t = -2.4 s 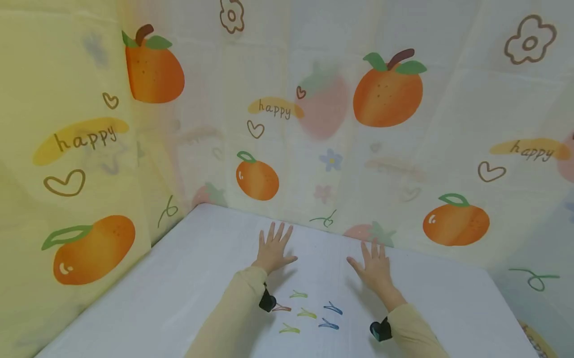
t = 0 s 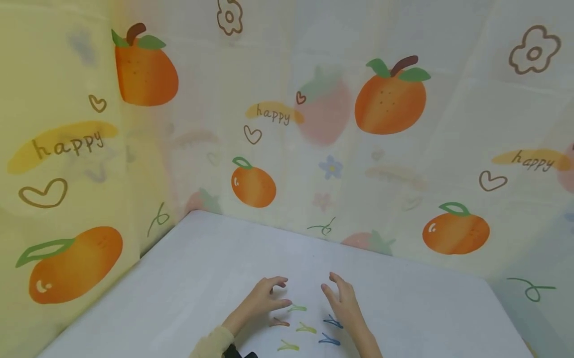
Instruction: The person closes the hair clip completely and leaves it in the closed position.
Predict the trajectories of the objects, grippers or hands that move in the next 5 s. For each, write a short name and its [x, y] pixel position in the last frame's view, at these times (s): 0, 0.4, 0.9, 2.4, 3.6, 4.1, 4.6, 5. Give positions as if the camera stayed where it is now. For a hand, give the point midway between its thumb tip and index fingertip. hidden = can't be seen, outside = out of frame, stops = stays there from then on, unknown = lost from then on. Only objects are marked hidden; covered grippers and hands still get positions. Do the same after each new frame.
left hand: [284, 290] [282, 295] [283, 296] [284, 302] [288, 304] stops
right hand: [321, 277] [312, 284] [304, 292] [298, 306] stops

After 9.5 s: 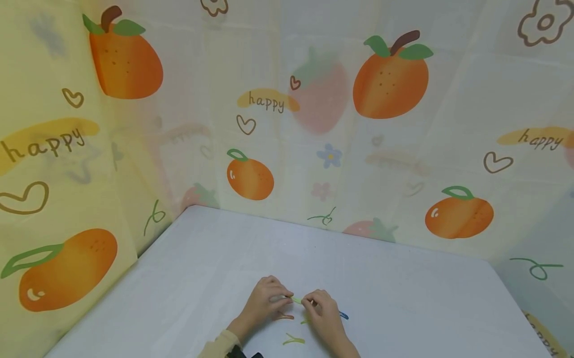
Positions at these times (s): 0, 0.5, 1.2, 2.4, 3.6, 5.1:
right hand: [297, 300] [297, 301] [295, 300] [297, 298] [304, 293] [308, 291]

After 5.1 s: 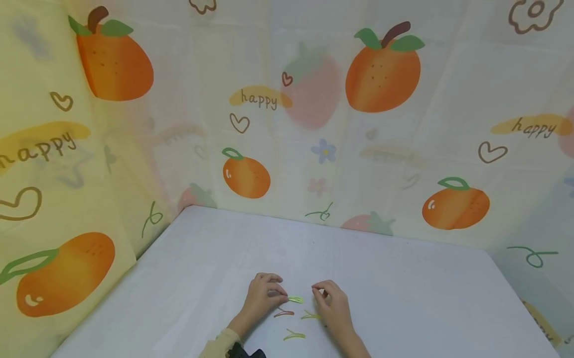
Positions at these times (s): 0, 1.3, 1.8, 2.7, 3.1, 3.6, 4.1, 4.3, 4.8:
left hand: [283, 296] [281, 296] [281, 295] [288, 294] [298, 303] stops
right hand: [307, 287] [311, 309] [312, 314] [313, 313] stops

